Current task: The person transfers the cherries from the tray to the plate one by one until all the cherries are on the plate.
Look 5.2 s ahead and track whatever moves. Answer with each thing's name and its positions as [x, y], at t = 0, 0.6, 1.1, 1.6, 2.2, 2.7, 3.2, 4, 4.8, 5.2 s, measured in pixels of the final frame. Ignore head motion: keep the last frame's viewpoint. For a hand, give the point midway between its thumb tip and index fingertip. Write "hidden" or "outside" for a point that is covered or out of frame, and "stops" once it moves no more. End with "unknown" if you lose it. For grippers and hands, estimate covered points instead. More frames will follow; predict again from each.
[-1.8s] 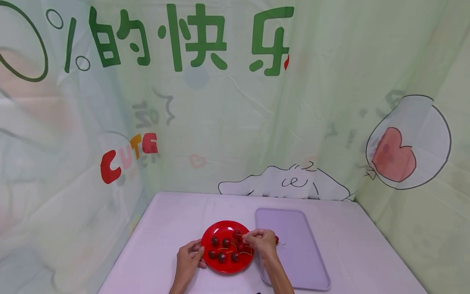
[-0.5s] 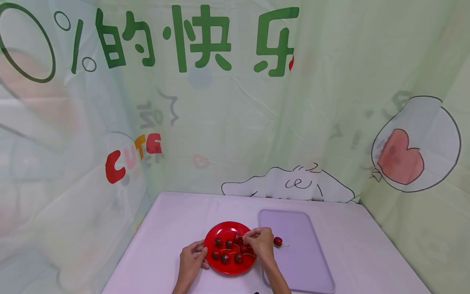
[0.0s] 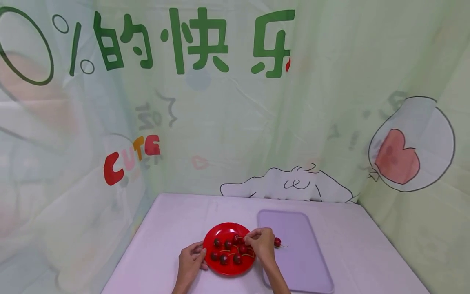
right hand: [256, 236] [269, 235] [285, 232] [297, 235] [300, 240] [298, 245] [299, 244] [300, 244] [300, 242] [298, 238]

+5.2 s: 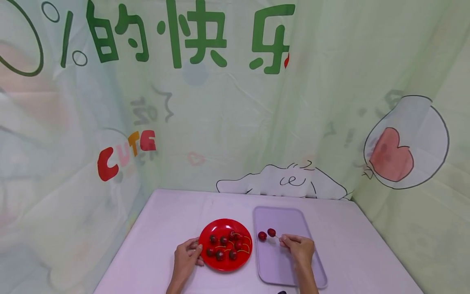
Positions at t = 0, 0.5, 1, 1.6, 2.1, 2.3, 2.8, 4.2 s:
dark red cherry with stem: [272, 233] [265, 231] [258, 228] [244, 227] [235, 226] [233, 227] [227, 226] [224, 232]
right hand: [293, 235] [287, 232] [279, 229] [263, 228] [254, 226] [251, 225] [246, 224] [239, 228]

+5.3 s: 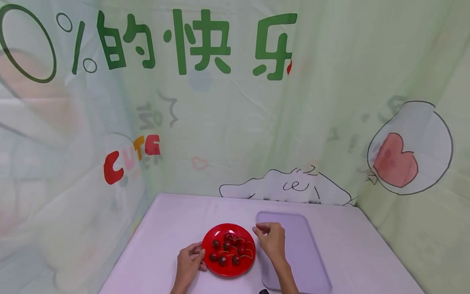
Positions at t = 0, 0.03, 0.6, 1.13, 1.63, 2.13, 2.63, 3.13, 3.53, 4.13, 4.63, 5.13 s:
right hand: [266, 226] [267, 226] [287, 226] [292, 235] [289, 246] [289, 246] [290, 246] [291, 246] [292, 245] stops

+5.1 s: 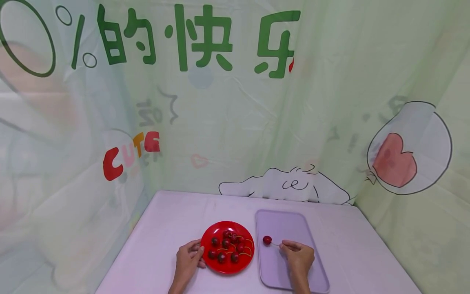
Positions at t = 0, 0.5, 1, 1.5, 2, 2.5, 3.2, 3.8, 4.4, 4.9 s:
dark red cherry with stem: [267, 240] [266, 240] [265, 238] [262, 235] [257, 231] [250, 228] [236, 225] [226, 226] [219, 230] [218, 232]
right hand: [294, 243] [293, 243] [291, 241] [288, 237] [283, 232] [276, 229] [262, 224] [251, 223] [243, 225] [239, 225]

